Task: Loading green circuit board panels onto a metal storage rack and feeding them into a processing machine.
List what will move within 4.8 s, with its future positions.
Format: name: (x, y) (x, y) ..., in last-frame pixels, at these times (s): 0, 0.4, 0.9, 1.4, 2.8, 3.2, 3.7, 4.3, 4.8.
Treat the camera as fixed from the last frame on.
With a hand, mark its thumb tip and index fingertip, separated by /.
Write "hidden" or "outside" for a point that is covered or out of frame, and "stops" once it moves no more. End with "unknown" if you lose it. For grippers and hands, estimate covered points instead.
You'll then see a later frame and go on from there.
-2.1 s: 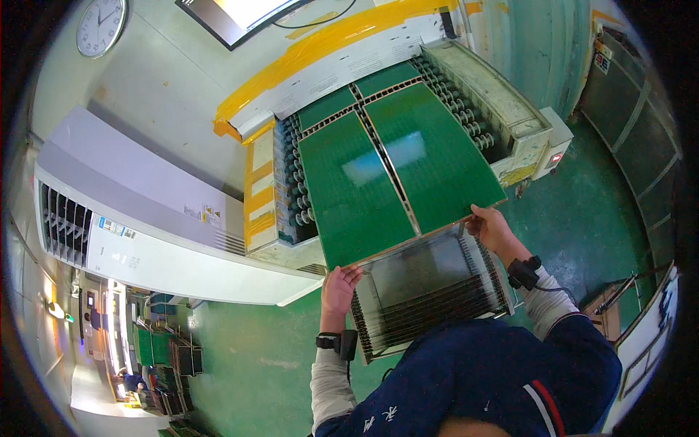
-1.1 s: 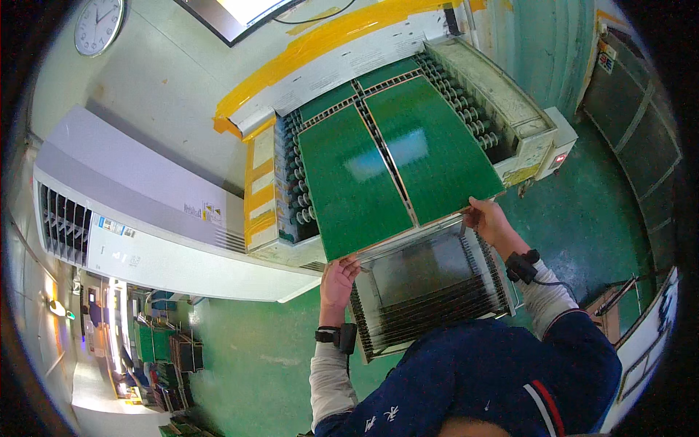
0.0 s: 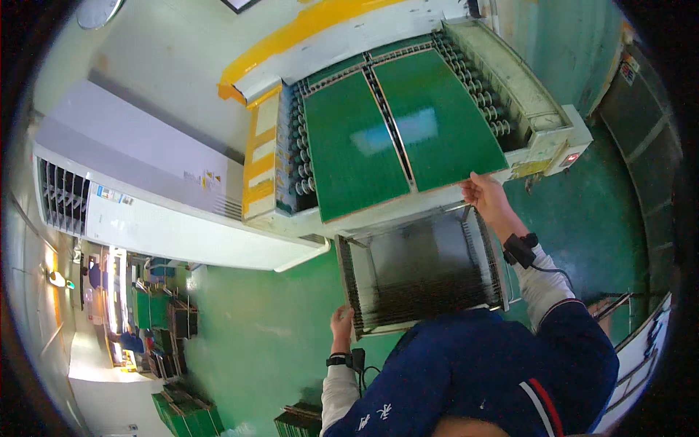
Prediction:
green circuit board panel: (438, 117) (353, 129) stops
left hand: (352, 309)/(345, 307) (376, 328)/(349, 313) (382, 329)/(350, 312) (386, 321)/(354, 310) (378, 317)/(349, 305) (379, 316)/(350, 304) (379, 317)/(349, 306) (384, 316)/(352, 302) (386, 312)/(355, 298)
right hand: (473, 174)/(469, 182) (437, 242)/(440, 242) (434, 286)/(427, 280) (448, 274)/(450, 272) (453, 260)/(454, 257) (455, 258)/(453, 254) (456, 260)/(457, 255) (458, 259)/(459, 254) (461, 252)/(464, 249)

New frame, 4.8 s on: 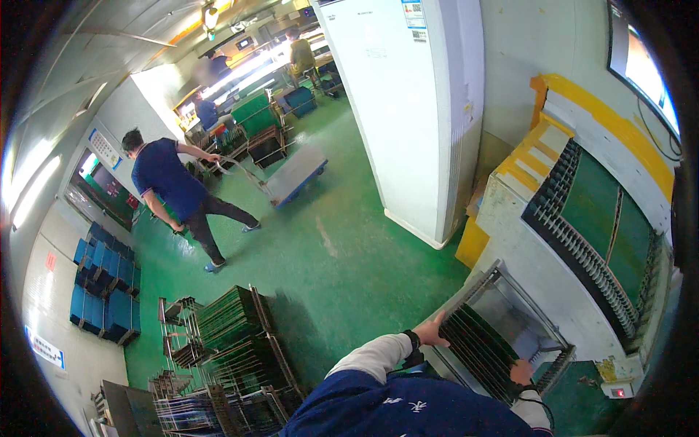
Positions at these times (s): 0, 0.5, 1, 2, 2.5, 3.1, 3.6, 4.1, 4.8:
left hand: (445, 343)/(441, 308) (446, 345)/(440, 312) (446, 345)/(441, 311) (450, 343)/(446, 308) (447, 343)/(441, 309) (445, 344)/(439, 311) (443, 342)/(434, 311) (422, 332)/(413, 327) (452, 330)/(448, 329)
right hand: (512, 365)/(514, 365) (510, 369)/(514, 366) (510, 370)/(515, 364) (514, 369)/(516, 367) (511, 368)/(513, 364) (510, 370)/(512, 367) (507, 369)/(510, 366) (504, 370)/(505, 371) (560, 344)/(560, 346)

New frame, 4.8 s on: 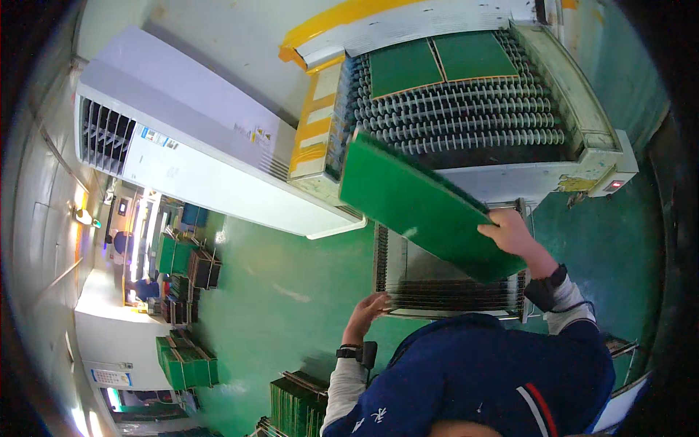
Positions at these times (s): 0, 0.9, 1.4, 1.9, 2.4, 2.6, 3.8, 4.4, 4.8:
green circuit board panel: (430, 203) (418, 189) (422, 166) (426, 157) (423, 150) (422, 148) (418, 138) (417, 135) (413, 133)
green circuit board panel: (426, 211) (475, 174) (516, 159) (525, 146) (521, 135) (519, 132) (513, 122) (509, 117) (503, 118)
left hand: (382, 298)/(386, 295) (382, 280)/(390, 271) (378, 261)/(386, 255) (377, 247)/(383, 244) (376, 237)/(380, 233) (376, 235)/(380, 230) (374, 226)/(377, 225) (371, 223)/(376, 219) (363, 231)/(367, 222)
right hand: (480, 230)/(488, 228) (502, 182)/(493, 187) (541, 223)/(533, 219) (558, 221)/(550, 215) (552, 211)/(544, 205) (551, 208)/(544, 205) (549, 197)/(542, 195) (548, 191)/(541, 189) (547, 185)/(539, 184)

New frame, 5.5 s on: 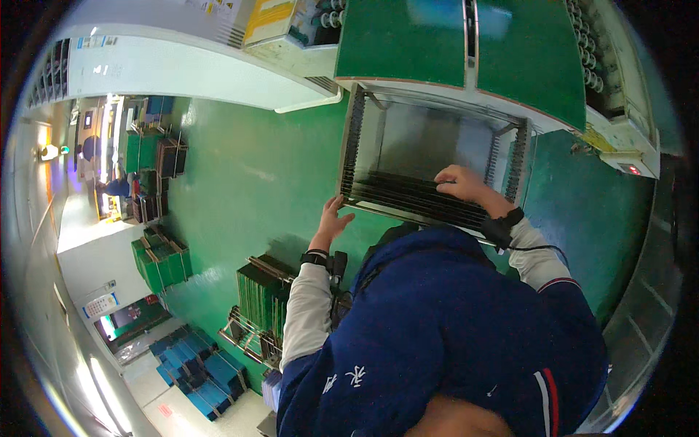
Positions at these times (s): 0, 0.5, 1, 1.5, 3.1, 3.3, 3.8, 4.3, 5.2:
left hand: (353, 215)/(342, 194) (355, 219)/(343, 194) (357, 209)/(354, 194) (361, 204)/(357, 188) (365, 200)/(358, 181) (362, 199)/(352, 175) stops
right hand: (441, 188)/(439, 179) (448, 196)/(445, 191) (460, 188)/(459, 184) stops

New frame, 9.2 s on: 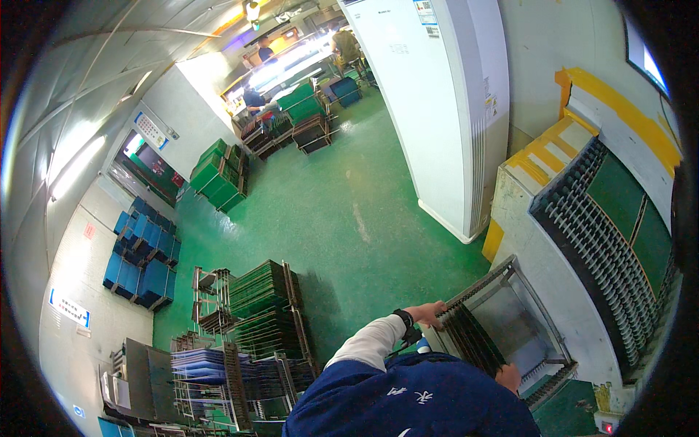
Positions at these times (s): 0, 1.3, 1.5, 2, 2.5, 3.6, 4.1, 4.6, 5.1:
green circuit board panel: hidden hidden hidden hidden hidden (563, 306) (552, 304) (556, 289) (564, 271)
green circuit board panel: hidden hidden hidden hidden hidden (561, 304) (554, 302) (559, 293) (603, 319)
left hand: (440, 327)/(445, 309) (440, 327)/(444, 310) (439, 327)/(445, 309) (440, 327)/(445, 309) (440, 328)/(446, 308) (443, 324)/(448, 307) (457, 314)/(461, 306) (471, 312)/(486, 303) (490, 299)/(502, 292)
right hand: (498, 373)/(502, 371) (499, 372)/(502, 372) (499, 372)/(502, 372) (499, 373)/(502, 372) (498, 374)/(501, 372) (574, 354)/(576, 354) (579, 329)/(575, 325) (580, 319)/(571, 314) (579, 376)/(574, 369)

